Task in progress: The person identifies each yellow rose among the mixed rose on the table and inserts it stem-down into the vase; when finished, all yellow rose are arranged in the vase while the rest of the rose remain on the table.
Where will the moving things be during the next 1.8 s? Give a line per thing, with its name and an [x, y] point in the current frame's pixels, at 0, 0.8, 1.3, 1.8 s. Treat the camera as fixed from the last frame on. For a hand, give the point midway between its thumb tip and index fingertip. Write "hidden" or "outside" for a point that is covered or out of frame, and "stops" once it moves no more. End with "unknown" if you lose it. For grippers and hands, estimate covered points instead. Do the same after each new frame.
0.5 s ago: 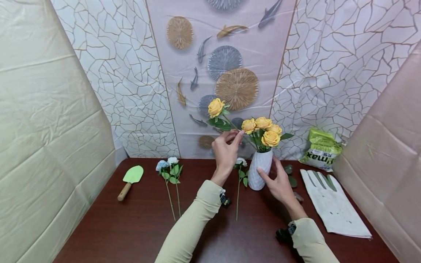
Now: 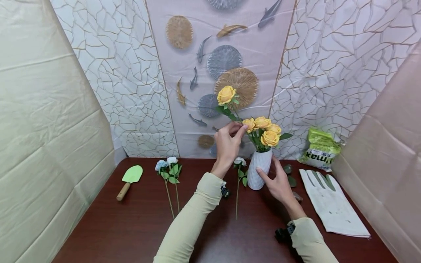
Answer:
yellow rose: [226, 96] [240, 121] [236, 122] [244, 122]
left hand: [251, 127] [259, 147] [254, 144] [259, 146]

